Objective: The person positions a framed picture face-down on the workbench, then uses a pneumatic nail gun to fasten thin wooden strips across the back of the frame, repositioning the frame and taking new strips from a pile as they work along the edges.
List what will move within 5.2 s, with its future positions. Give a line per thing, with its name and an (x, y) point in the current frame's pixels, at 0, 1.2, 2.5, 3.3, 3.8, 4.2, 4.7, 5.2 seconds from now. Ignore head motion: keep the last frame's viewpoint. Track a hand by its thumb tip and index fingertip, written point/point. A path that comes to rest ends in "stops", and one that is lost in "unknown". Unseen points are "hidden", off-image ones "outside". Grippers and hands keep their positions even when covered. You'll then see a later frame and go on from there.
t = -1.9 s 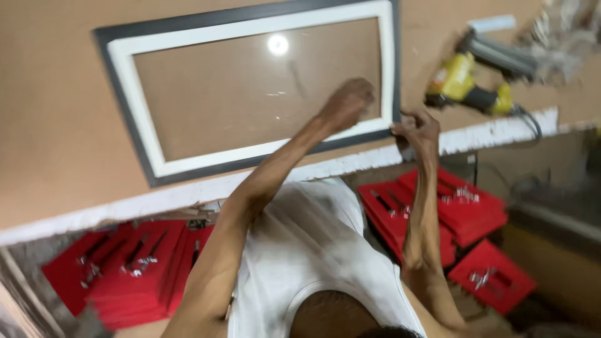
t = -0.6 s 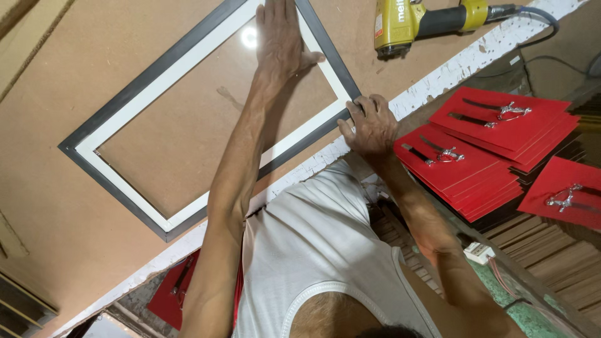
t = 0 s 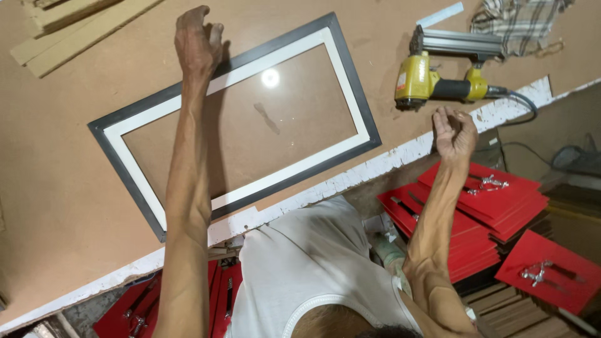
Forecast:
yellow pneumatic nail gun: (446, 77) (440, 44) (432, 48) (361, 68) (353, 66) (314, 86) (278, 93) (277, 99)
long thin wooden strip: (99, 31) (184, 3) (223, 80) (216, 89) (212, 94) (207, 93) (215, 89) (220, 85)
left hand: (223, 20)/outside (183, 4)/outside (218, 83)/(223, 77) (223, 86)/(225, 80) (221, 90)/(228, 80) (223, 89)/(228, 79) (234, 86)/(236, 76) (236, 86)/(239, 75)
right hand: (458, 109)/(458, 108) (451, 46)/(464, 39) (434, 45)/(437, 46) (371, 76)/(373, 74) (364, 75)/(366, 72) (326, 99)/(326, 90) (294, 102)/(296, 96) (292, 112)/(293, 103)

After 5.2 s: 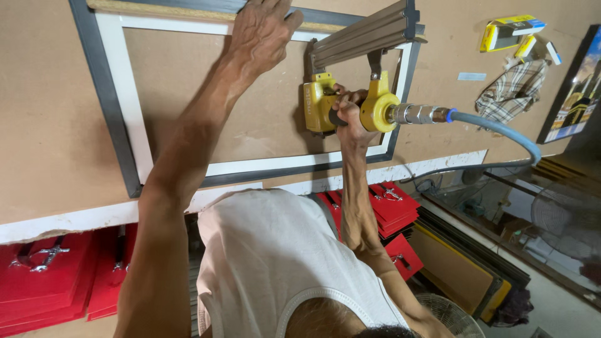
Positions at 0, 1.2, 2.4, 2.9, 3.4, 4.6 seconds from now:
yellow pneumatic nail gun: (351, 89) (264, 91) (267, 61) (255, 41) (210, 26) outside
long thin wooden strip: (263, 20) (290, 31) (283, 2) stops
short thin wooden strip: hidden hidden outside outside (122, 62) (131, 73)
left hand: (279, 31)/(290, 22) (200, 32)/(211, 12) outside outside (146, 85)/(121, 67) (152, 87)/(123, 67)
right hand: (347, 104)/(354, 97) (262, 110)/(266, 109) (269, 76)/(274, 68) (251, 52)/(260, 39) (211, 41)/(214, 27) (222, 14)/(226, 10)

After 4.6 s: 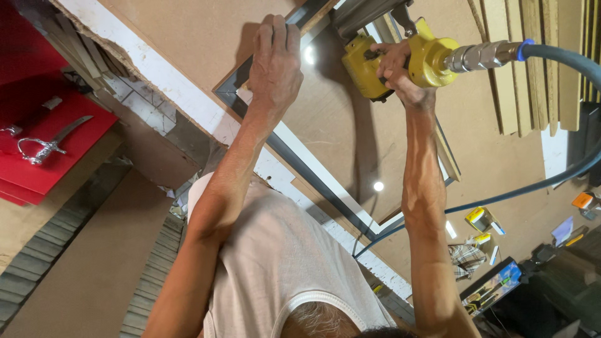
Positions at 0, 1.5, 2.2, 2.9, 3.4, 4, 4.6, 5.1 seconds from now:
black glazed picture frame with white mat: (347, 113) (347, 113) (347, 126) (457, 147) (343, 149) (348, 158) (346, 151) (348, 156)
yellow pneumatic nail gun: (394, 52) (343, 91) (410, 254) (404, 260) (396, 258) (394, 254) (408, 266) (411, 269)
long thin wooden strip: (423, 99) (423, 99) (411, 99) (469, 172) (304, 199) (311, 202) (305, 198) (302, 199)
short thin wooden strip: (296, 38) (296, 32) (288, 24) (361, 153) (388, 201) (415, 223) (416, 229) (406, 221)
left hand: (285, 55)/(290, 28) (261, 74)/(262, 53) (246, 33)/outside (439, 96)/(462, 91) (395, 198)/(397, 203) (299, 24)/outside (326, 49)/(325, 11) (365, 142)/(384, 118)
right hand: (389, 70)/(396, 71) (340, 117)/(347, 119) (402, 257)/(413, 258) (395, 258)/(400, 262) (391, 260)/(400, 262) (391, 255)/(403, 259) (409, 267)/(418, 271) (412, 265)/(417, 270)

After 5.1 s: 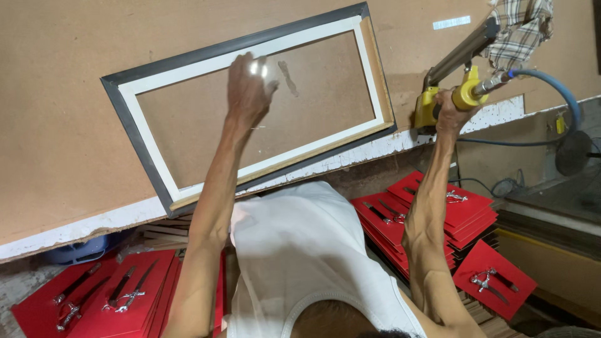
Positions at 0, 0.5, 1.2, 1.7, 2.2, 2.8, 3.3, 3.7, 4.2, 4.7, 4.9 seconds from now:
yellow pneumatic nail gun: (451, 89) (444, 87) (428, 83) (443, 92) (447, 90) (449, 97) (456, 97) (457, 103) stops
long thin wooden strip: hidden hidden outside outside outside hidden hidden hidden (207, 7) outside (202, 24)
left hand: (274, 82)/(257, 54) (349, 59)/(345, 22) (432, 179)/(443, 163) unknown
right hand: (446, 87)/(455, 83) (433, 83)/(450, 80) (415, 94)/(421, 95) (434, 97)/(438, 99) (437, 95)/(440, 96) (449, 97)/(458, 96) (458, 99)/(466, 97) (461, 104)/(470, 102) (457, 105)/(465, 104) (455, 106)/(460, 105) (456, 107)/(462, 107)

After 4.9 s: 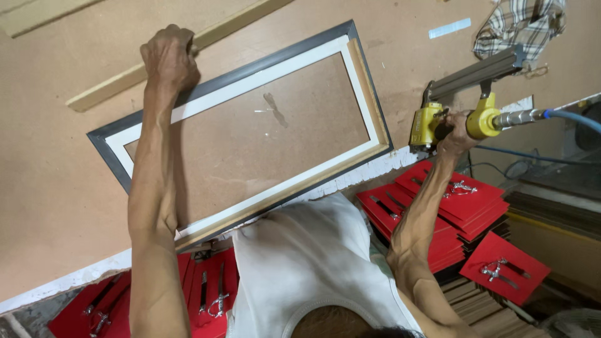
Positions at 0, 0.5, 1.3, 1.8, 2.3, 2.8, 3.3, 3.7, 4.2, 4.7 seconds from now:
yellow pneumatic nail gun: (456, 111) (456, 110) (456, 112) (459, 109) (458, 111) (456, 114) (469, 135) (469, 145) (457, 128) (456, 113)
long thin wooden strip: (183, 51) (192, 45) (229, 87) (230, 80) (226, 84) (196, 70) (196, 70) (196, 70) (197, 63) (209, 60)
left hand: (192, 37)/(191, 37) (200, 36)/(205, 36) (227, 88)/(227, 82) (218, 89)/(228, 82) (220, 84)/(228, 75) (250, 53)/(262, 46) (294, 88)/(300, 67) (299, 97)/(299, 73) (218, 55)/(208, 40) (223, 52)/(227, 50)
right hand: (459, 114)/(465, 113) (457, 115)/(463, 114) (457, 114)/(463, 111) (461, 111)/(468, 110) (461, 114)/(470, 110) (457, 119)/(467, 115) (459, 154)/(465, 157) (457, 178)/(464, 177) (453, 137)/(465, 130) (455, 112)/(463, 110)

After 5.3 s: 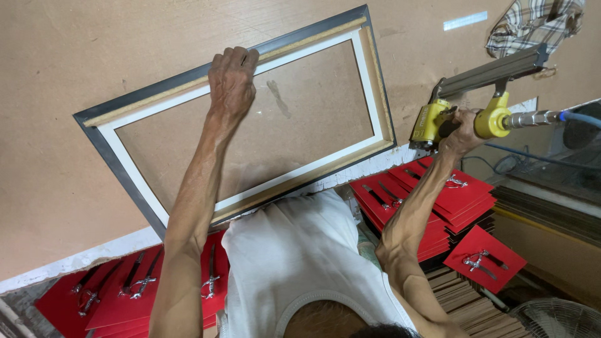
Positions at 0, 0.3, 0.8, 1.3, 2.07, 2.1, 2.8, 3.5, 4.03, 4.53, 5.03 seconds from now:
yellow pneumatic nail gun: (466, 111) (466, 109) (469, 99) (468, 105) (380, 76) (380, 75) (380, 80) (320, 92) (314, 98) (234, 121) (228, 133)
long thin wooden strip: (230, 71) (238, 68) (251, 57) (238, 72) (237, 79) (236, 80) (237, 84) (245, 75) (244, 69) (267, 66) (272, 70)
left hand: (238, 66)/(253, 56) (244, 67)/(255, 52) (257, 53)/(262, 43) (249, 66)/(263, 51) (253, 69)/(263, 55) (253, 70)/(263, 55) (254, 72)/(262, 58) (242, 70)/(247, 65) (245, 68)/(249, 60) (162, 106)/(164, 90) (186, 107)/(184, 90)
right hand: (438, 164)/(446, 162) (454, 136)/(462, 133) (464, 100)/(473, 94) (472, 112)/(481, 105) (380, 84)/(384, 77) (381, 84)/(385, 76) (382, 92)/(382, 93) (320, 104)/(324, 93) (316, 113)/(317, 105) (240, 133)/(238, 124) (232, 145)/(233, 144)

